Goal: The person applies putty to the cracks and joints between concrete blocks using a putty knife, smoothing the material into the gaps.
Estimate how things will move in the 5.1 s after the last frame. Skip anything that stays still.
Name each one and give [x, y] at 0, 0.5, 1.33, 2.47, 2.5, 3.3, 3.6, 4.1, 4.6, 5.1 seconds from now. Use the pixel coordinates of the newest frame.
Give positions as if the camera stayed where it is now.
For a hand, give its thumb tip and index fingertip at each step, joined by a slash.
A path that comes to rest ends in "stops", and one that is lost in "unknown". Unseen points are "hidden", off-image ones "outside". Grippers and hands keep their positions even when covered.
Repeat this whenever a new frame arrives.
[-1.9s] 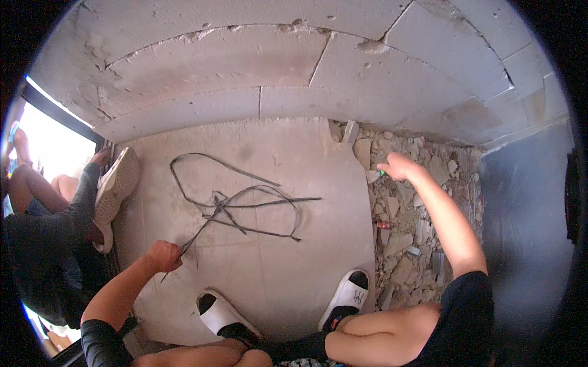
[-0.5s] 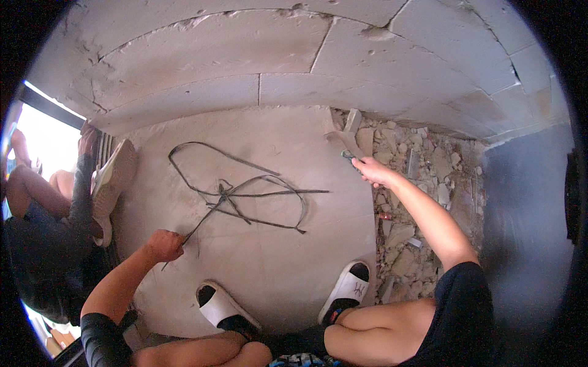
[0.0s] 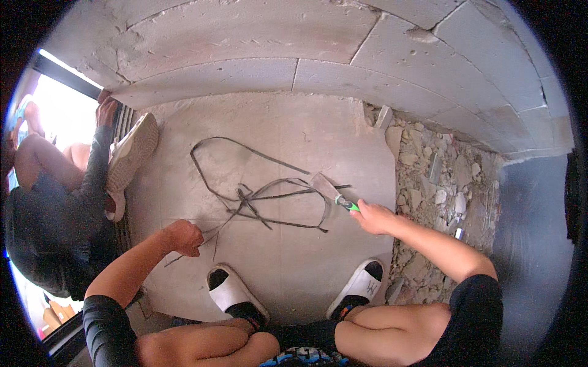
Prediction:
putty knife with green and black handle: [338, 198] [310, 149] [279, 137] [280, 164] [279, 166] [273, 119] [292, 131] [293, 119] [288, 126] [283, 119]
knotted black plastic strapping: [245, 200] [240, 220] [243, 219] [244, 220] [244, 221] [251, 214] stops
left hand: [194, 252]/[190, 245] [195, 270]/[190, 261] [195, 265]/[190, 257] [194, 262]/[190, 255] [193, 263]/[189, 256] [198, 256]/[194, 247] [196, 256]/[192, 248] stops
right hand: [353, 210]/[363, 205] [320, 159]/[331, 162] [279, 150]/[297, 157] [280, 176]/[299, 185] [278, 178]/[297, 186] [262, 132]/[277, 141] [284, 143]/[299, 152] [285, 131]/[299, 143] [281, 141]/[296, 151] [275, 131]/[287, 142]

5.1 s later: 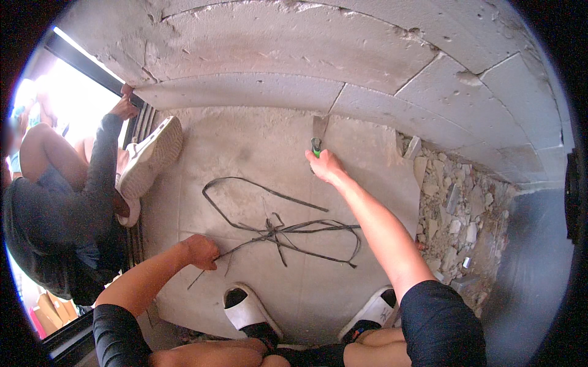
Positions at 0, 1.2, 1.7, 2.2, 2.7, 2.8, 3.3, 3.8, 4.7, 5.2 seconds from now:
putty knife with green and black handle: [317, 140] [322, 139] [324, 139] [377, 135] [468, 127] [475, 119] [477, 113] [496, 97] [503, 73] [496, 85]
knotted black plastic strapping: [273, 232] [269, 233] [268, 230] [269, 228] [280, 226] [282, 225] [284, 226] [284, 226] [284, 227] [288, 223]
left hand: [213, 267]/[207, 258] [208, 269]/[202, 261] [208, 269]/[202, 259] [211, 273]/[206, 262] [221, 270]/[217, 260] [224, 270]/[221, 259] [226, 273]/[220, 260] [225, 270]/[220, 258] [222, 266]/[218, 256] [230, 263]/[226, 252]
right hand: [308, 152]/[318, 164] [311, 153]/[322, 166] [315, 156]/[326, 169] [375, 159]/[387, 173] [464, 147]/[474, 169] [471, 139]/[480, 163] [477, 131]/[483, 152] [506, 99]/[511, 126] [526, 59]/[524, 86] [529, 86]/[520, 109]

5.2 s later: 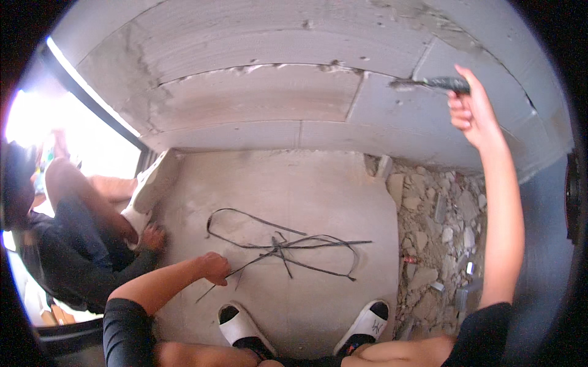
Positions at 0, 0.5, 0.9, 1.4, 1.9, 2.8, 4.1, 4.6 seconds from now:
putty knife with green and black handle: [428, 83] [436, 111] [422, 131] [407, 192] [404, 172] [393, 188] [381, 191] [392, 182]
knotted black plastic strapping: [277, 247] [283, 248] [288, 243] [276, 250] [331, 229] [312, 263] [301, 263] [294, 266]
left hand: [225, 282]/[223, 273] [226, 280]/[225, 273] [227, 277]/[227, 268] [222, 290]/[222, 281] [277, 280]/[273, 273] outside/[273, 363] [297, 348]/[290, 347] [287, 350]/[276, 348]
right hand: [461, 67]/[459, 95] [466, 124]/[455, 127] [443, 149]/[441, 149] [421, 196]/[425, 187] [412, 177]/[416, 173] [398, 201]/[401, 197] [382, 193]/[383, 207] [396, 187]/[397, 198]

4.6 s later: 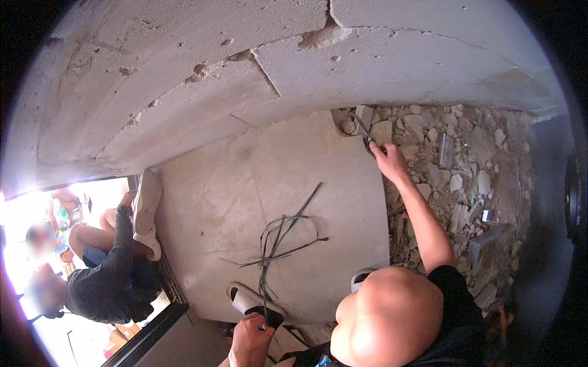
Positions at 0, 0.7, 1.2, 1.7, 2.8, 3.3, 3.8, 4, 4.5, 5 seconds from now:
putty knife with green and black handle: [366, 137] [368, 136] [370, 139] [376, 138] [366, 142] [372, 143] [368, 145] [378, 139] [370, 142] [367, 132]
knotted black plastic strapping: [270, 252] [271, 253] [275, 254] [277, 252] [278, 251] [283, 245] [279, 243] [277, 241] [278, 242] [284, 242]
left hand: [271, 329]/[264, 328] [275, 331]/[270, 330] [278, 333]/[271, 333] [280, 328]/[273, 326] [280, 334]/[272, 332] [275, 326]/[270, 321] [270, 325]/[271, 319] [270, 324]/[270, 319] [271, 321]/[274, 316] [272, 326]/[278, 318]
right hand: [369, 144]/[376, 153] [370, 150]/[378, 146] [372, 147]/[381, 141] [376, 155]/[383, 148] [372, 157]/[384, 152] [376, 154]/[376, 157] [372, 153]/[375, 162] [370, 155]/[374, 163] [373, 153]/[375, 160] [370, 146]/[376, 156]

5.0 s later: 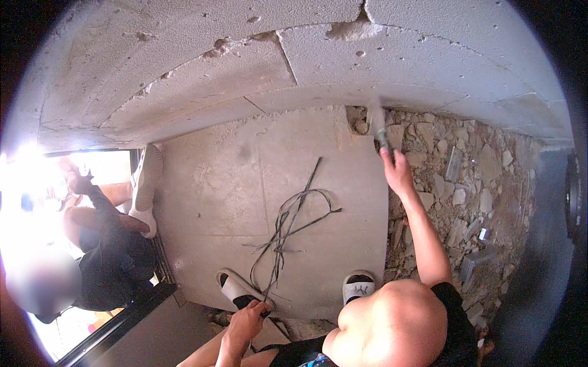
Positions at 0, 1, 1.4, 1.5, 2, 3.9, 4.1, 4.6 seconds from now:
putty knife with green and black handle: [382, 134] [382, 145] [368, 136] [370, 132] [365, 176] [305, 249] [302, 260] [299, 258]
knotted black plastic strapping: [283, 233] [278, 244] [280, 237] [280, 230] [293, 239] [295, 222] [292, 233] [292, 233]
left hand: [260, 317]/[267, 309] [264, 318]/[269, 306] [267, 320]/[274, 307] [266, 314]/[274, 302] [273, 309]/[276, 295] [292, 279]/[292, 281] [289, 278]/[290, 279] [296, 280]/[295, 278]
right hand: [384, 149]/[388, 159] [384, 159]/[391, 158] [371, 149]/[378, 152] [375, 148]/[380, 150] [376, 191]/[380, 178] [304, 274]/[310, 267] [305, 280]/[311, 274] [302, 282]/[307, 274]

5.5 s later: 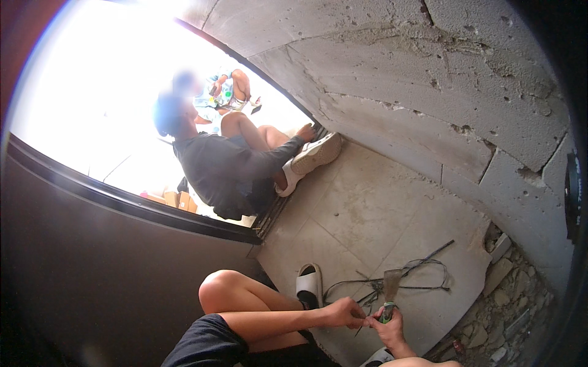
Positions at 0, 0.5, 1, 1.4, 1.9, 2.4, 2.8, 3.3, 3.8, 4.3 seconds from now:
putty knife with green and black handle: [390, 303] [388, 301] [366, 312] [363, 314] [360, 318] [369, 311] [366, 311] [370, 309] stops
knotted black plastic strapping: [383, 283] [401, 275] [384, 282] [383, 283] [381, 282] [389, 292] [387, 292] [387, 289] [393, 289] [394, 290]
left hand: [367, 323]/[360, 324] [360, 323]/[360, 324] [361, 320]/[359, 324] [356, 327]/[356, 329] [357, 328]/[354, 320] [356, 323]/[355, 318] [354, 323]/[355, 321] [355, 324]/[357, 319] [358, 325]/[360, 320] [362, 327]/[352, 322]
right hand: [368, 319]/[379, 315] [367, 321]/[378, 316] [357, 331]/[364, 327] [354, 333]/[361, 326] [355, 330]/[361, 321] [359, 324]/[364, 317] [359, 326]/[364, 319] [359, 324]/[366, 318] [362, 328]/[368, 319] [360, 327]/[368, 322]

